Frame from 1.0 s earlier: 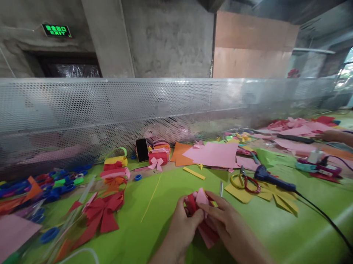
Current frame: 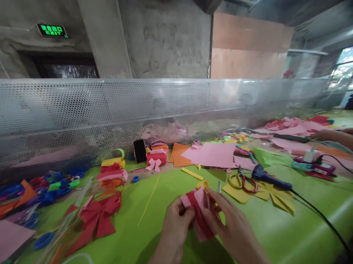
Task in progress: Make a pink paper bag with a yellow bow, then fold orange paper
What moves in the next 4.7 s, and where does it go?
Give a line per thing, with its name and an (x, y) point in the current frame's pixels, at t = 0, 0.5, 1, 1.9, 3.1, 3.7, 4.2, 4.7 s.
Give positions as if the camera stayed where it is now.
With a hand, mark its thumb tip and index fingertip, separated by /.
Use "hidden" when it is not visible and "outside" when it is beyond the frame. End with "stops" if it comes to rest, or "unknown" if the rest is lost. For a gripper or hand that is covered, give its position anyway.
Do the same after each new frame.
pink and red paper bag with yellow handle: (200, 212) (200, 203) (197, 201) (195, 197) (198, 205) (198, 213) (184, 203) (170, 189)
left hand: (200, 205)/(196, 198) (202, 208)/(197, 192) (200, 206)/(195, 189) (196, 200)/(189, 197) (198, 204)/(193, 198) (207, 208)/(203, 204) (182, 193)/(181, 198) (168, 187)/(162, 184)
right hand: (207, 206)/(203, 192) (204, 203)/(201, 192) (208, 200)/(197, 186) (204, 207)/(204, 192) (215, 200)/(209, 186) (203, 206)/(199, 210) (178, 211)/(180, 207) (176, 187)/(178, 189)

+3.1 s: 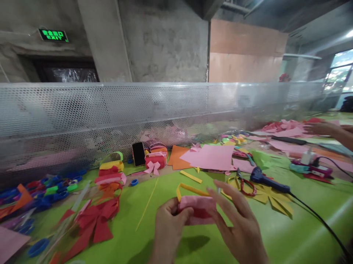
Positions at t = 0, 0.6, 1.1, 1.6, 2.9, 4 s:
pink and red paper bag with yellow handle: (197, 209) (197, 217) (183, 207) (168, 193) (152, 167) (152, 167)
small pink paper bow: (153, 168) (153, 168) (153, 168) (153, 168) hidden (199, 148)
thin yellow paper strip: (147, 204) (147, 204) (147, 204) (147, 204) (147, 204) (163, 193)
left hand: (196, 208)/(191, 202) (205, 212)/(201, 208) (180, 197)/(179, 201) (167, 190)/(161, 187) (178, 224)/(170, 204) (159, 225)/(164, 218)
right hand: (213, 203)/(207, 190) (201, 210)/(197, 214) (176, 215)/(179, 211) (174, 191)/(176, 193) unknown

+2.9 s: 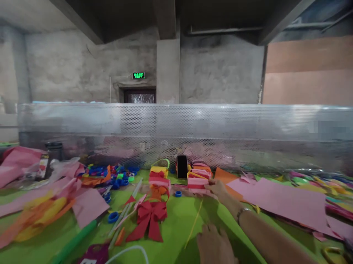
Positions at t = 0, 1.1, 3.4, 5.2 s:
large pink paper sheet: (287, 204) (287, 204) (316, 178) (224, 215)
thin yellow paper strip: (194, 222) (217, 212) hidden hidden
left hand: outside/(223, 232) (217, 250)/(220, 245) unknown

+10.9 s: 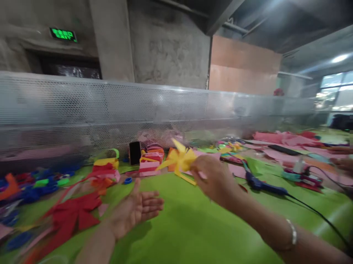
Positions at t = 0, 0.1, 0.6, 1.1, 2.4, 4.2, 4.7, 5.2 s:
yellow paper bow: (179, 158) (157, 184) (159, 207) (162, 219) (162, 205) (178, 215) (176, 217) (174, 220)
blue glue gun: (264, 186) (264, 186) (264, 186) (264, 186) (264, 186) (264, 186) (232, 177) (202, 170)
left hand: (148, 179)/(159, 195) (147, 181)/(155, 194) (155, 204)/(152, 183) (162, 211)/(157, 196) (166, 205)/(164, 194) (167, 230)/(171, 220) unknown
right hand: (194, 170)/(191, 174) (175, 193)/(173, 198) (169, 187)/(167, 189) (167, 210)/(163, 198) (173, 196)/(168, 180) unknown

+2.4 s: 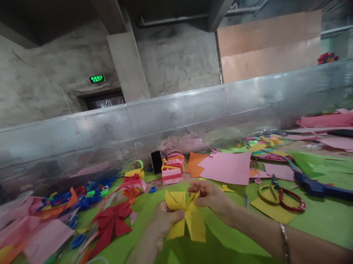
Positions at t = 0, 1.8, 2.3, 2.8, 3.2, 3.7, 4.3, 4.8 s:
yellow paper bow: (186, 213) (206, 226) (204, 228) (202, 230) (207, 237) (206, 242) (206, 244) (211, 244)
blue glue gun: (319, 188) (319, 188) (266, 180) (225, 173) (224, 206) (221, 214) (221, 217) (225, 178)
left hand: (189, 213)/(187, 201) (195, 242)/(198, 230) unknown

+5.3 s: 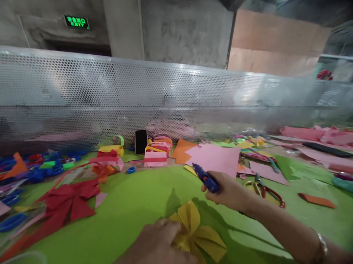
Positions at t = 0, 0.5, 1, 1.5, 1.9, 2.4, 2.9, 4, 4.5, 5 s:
yellow paper bow: (194, 234) (196, 233) (195, 235) (191, 249) (186, 247) (185, 248) (180, 256) (179, 239) (176, 244) (174, 250)
blue glue gun: (206, 179) (195, 189) (197, 187) (193, 195) (199, 185) (200, 191) (193, 200) (282, 148) (308, 173) (312, 183)
left hand: outside/(193, 245) outside/(204, 256) (178, 244)/(187, 229) (182, 214)/(186, 219) (182, 214)/(187, 216) (180, 221)/(186, 228) (170, 230)/(178, 239) (172, 219)/(171, 209) unknown
right hand: (208, 195)/(205, 188) (197, 205)/(198, 198) (197, 207)/(194, 194) (197, 216)/(196, 205) (194, 205)/(195, 197) (193, 214)/(192, 206) (193, 219)/(193, 211) (279, 161)/(281, 156) (302, 173)/(303, 169) (275, 163)/(264, 161)

